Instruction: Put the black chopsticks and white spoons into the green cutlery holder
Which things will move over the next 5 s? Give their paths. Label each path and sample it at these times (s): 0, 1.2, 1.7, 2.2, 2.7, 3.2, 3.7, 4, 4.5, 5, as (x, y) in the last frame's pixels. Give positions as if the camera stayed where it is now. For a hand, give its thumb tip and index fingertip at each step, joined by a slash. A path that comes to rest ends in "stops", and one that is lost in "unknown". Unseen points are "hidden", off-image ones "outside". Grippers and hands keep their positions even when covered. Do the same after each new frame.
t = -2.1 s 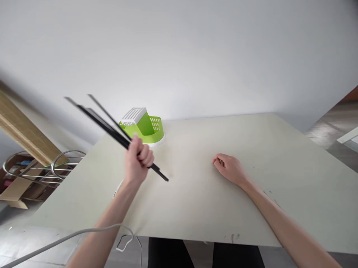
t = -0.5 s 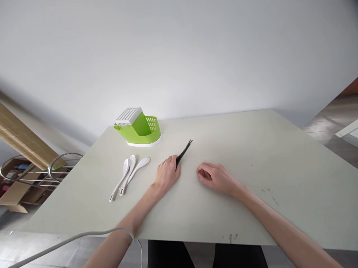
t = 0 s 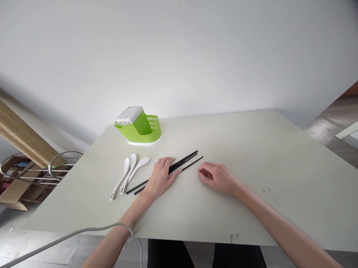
bunch of black chopsticks: (166, 172) (173, 174) (180, 179) (184, 177) stops
bunch of white spoons: (129, 173) (129, 173) (129, 173) (129, 173) (129, 172) (131, 167) (154, 159) (193, 160) (212, 161) (220, 170)
left hand: (179, 171)/(177, 161) (175, 185)/(176, 169) (173, 242)/(175, 186) (168, 188)/(167, 165) (133, 176)/(124, 168) (130, 174)/(130, 176) (156, 163)/(155, 170) (194, 162)/(191, 172) (215, 165)/(212, 168) (227, 177)/(218, 169)
right hand: (201, 173)/(202, 177) (199, 171)/(194, 160) (199, 171)/(193, 157) (200, 171)/(195, 157) (202, 169)/(196, 156) (203, 168)/(197, 155) (207, 160)/(203, 152) (223, 145)/(218, 145) (218, 148)/(213, 146) (219, 151)/(213, 144)

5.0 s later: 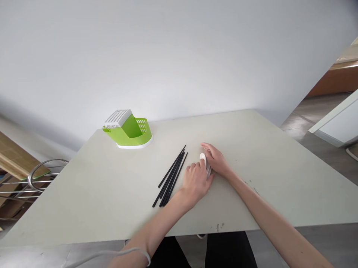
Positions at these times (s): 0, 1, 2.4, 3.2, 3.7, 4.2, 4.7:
green cutlery holder: (128, 130) (128, 130) (183, 129) (187, 127) stops
left hand: (212, 175)/(205, 167) (121, 120)/(122, 115) (192, 117)/(186, 111) (151, 129)/(150, 135) (154, 149)/(147, 158) (161, 154)/(154, 162) (161, 156)/(155, 163)
right hand: (205, 151)/(200, 144) (218, 145)/(218, 142) (218, 144)/(219, 142) (219, 145)/(218, 143) (219, 146)/(219, 144) stops

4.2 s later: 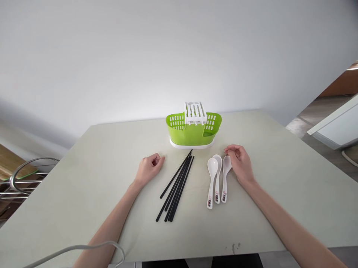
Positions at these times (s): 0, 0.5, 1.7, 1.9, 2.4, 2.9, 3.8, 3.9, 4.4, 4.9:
pair of black chopsticks: hidden hidden (172, 182) (172, 182) (172, 182) (172, 178) (158, 164) (158, 163) (155, 163) (154, 152)
left hand: (164, 158)/(156, 166) (164, 159)/(157, 167) (178, 176)/(179, 162) (178, 176)/(179, 162) (178, 176)/(178, 167) (176, 176)/(173, 174) (160, 166)/(161, 165) (158, 166)/(161, 163) (157, 162)/(157, 163) (152, 153)/(153, 153)
right hand: (228, 151)/(229, 149) (230, 150)/(230, 149) (243, 144)/(236, 147) (242, 144)/(236, 148) (240, 146)/(236, 148) (239, 146)/(236, 148) stops

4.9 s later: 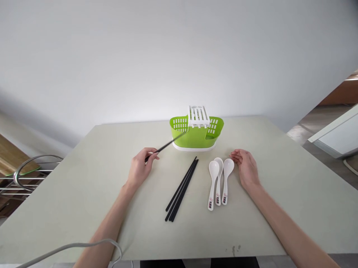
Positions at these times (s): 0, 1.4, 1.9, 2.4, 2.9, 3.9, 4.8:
pair of black chopsticks: (157, 152) (175, 170) (181, 170) (184, 172) (184, 172) (179, 173) (177, 172)
left hand: (156, 153)/(156, 153) (174, 163)/(175, 163) (184, 171)/(184, 172) (189, 179)/(191, 178) (190, 177)/(192, 173) (173, 160)/(180, 169) (169, 157)/(174, 164)
right hand: (240, 151)/(237, 152) (196, 201)/(191, 191) (195, 208)/(190, 197) (198, 207)/(193, 197) (200, 204)/(195, 195) (202, 204)/(196, 201) (202, 205)/(196, 198)

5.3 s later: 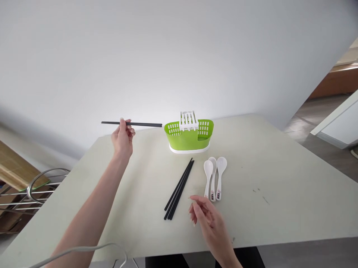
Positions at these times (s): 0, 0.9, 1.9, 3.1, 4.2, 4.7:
pair of black chopsticks: (132, 124) (165, 127) stops
pair of black chopsticks: hidden hidden hidden (176, 189) (154, 180) (150, 181)
left hand: (124, 115)/(131, 122) (168, 124)/(168, 134) (167, 119)/(168, 124) (165, 140)/(166, 149) (158, 180)/(155, 184) (155, 179)/(153, 183)
right hand: (196, 206)/(189, 202) (193, 207)/(186, 206) (191, 207)/(184, 210) stops

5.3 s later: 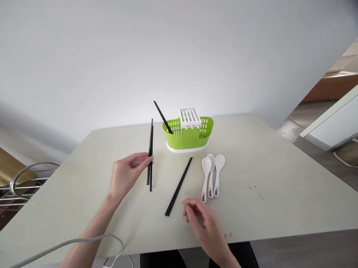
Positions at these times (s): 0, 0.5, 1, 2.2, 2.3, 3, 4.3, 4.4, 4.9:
pair of black chopsticks: (150, 156) (166, 169) (167, 172) (171, 176) (172, 176) (172, 175) (168, 174) (168, 174) (139, 128)
left hand: (152, 159)/(149, 157) (163, 162)/(164, 163) (164, 165)/(165, 165) (169, 169)/(171, 169) (171, 170)/(172, 170) (172, 171)/(173, 172) (164, 167)/(168, 169) (164, 167)/(167, 170) (135, 122)/(136, 126)
right hand: (187, 207)/(180, 207) (187, 207)/(181, 205) (184, 210)/(178, 210) (185, 210)/(181, 217) (185, 210)/(181, 217) (186, 209)/(180, 213) (189, 206)/(181, 202) (189, 206)/(181, 202) (192, 204)/(185, 193)

